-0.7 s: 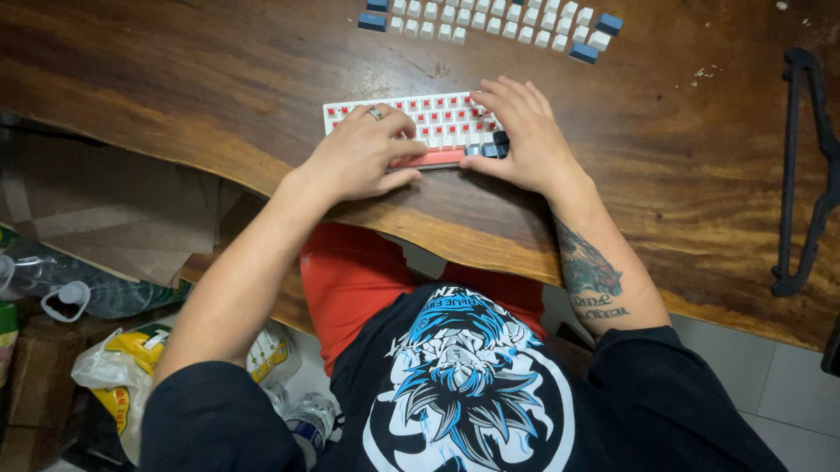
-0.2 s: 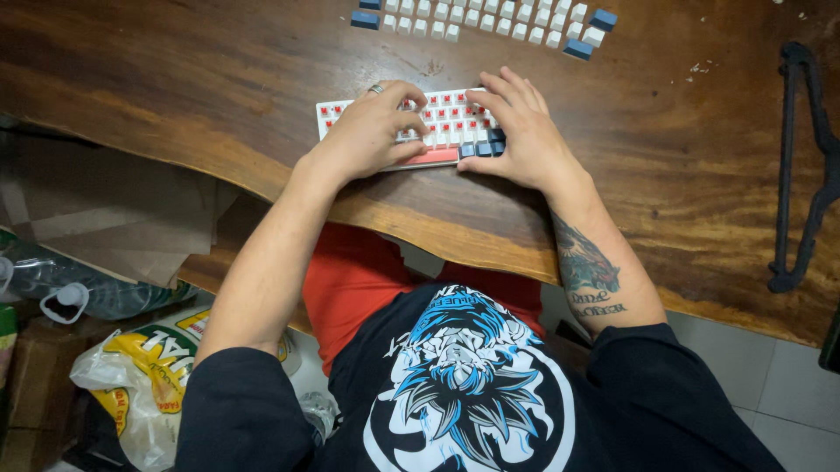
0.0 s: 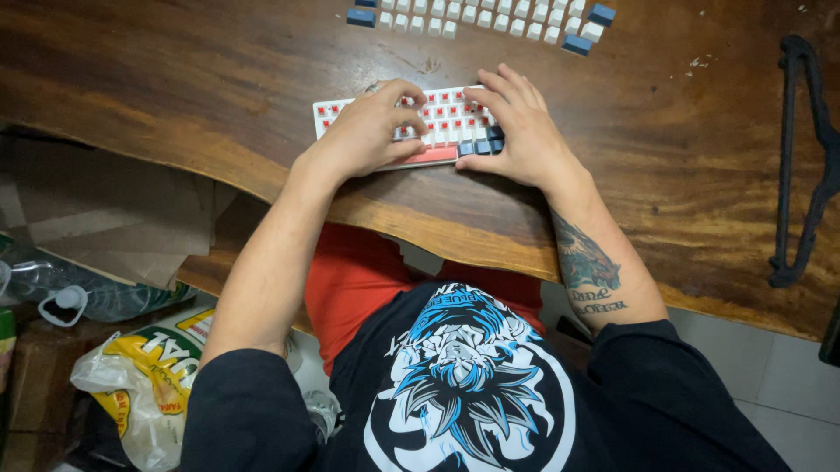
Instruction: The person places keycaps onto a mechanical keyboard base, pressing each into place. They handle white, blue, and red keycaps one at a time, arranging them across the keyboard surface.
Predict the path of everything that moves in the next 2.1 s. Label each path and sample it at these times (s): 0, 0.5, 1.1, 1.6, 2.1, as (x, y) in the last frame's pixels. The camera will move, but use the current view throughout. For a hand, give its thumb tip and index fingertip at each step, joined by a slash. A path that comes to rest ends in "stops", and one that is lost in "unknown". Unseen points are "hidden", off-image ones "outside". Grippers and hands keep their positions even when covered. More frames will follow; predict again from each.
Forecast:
left hand: (420, 149)/(419, 134) (422, 150)/(420, 134) (419, 148)/(421, 137) (418, 148)/(421, 136) (428, 140)/(426, 119)
right hand: (463, 169)/(469, 95) (464, 167)/(465, 112) (472, 170)/(479, 91) (473, 150)/(477, 116) (461, 142)/(458, 121)

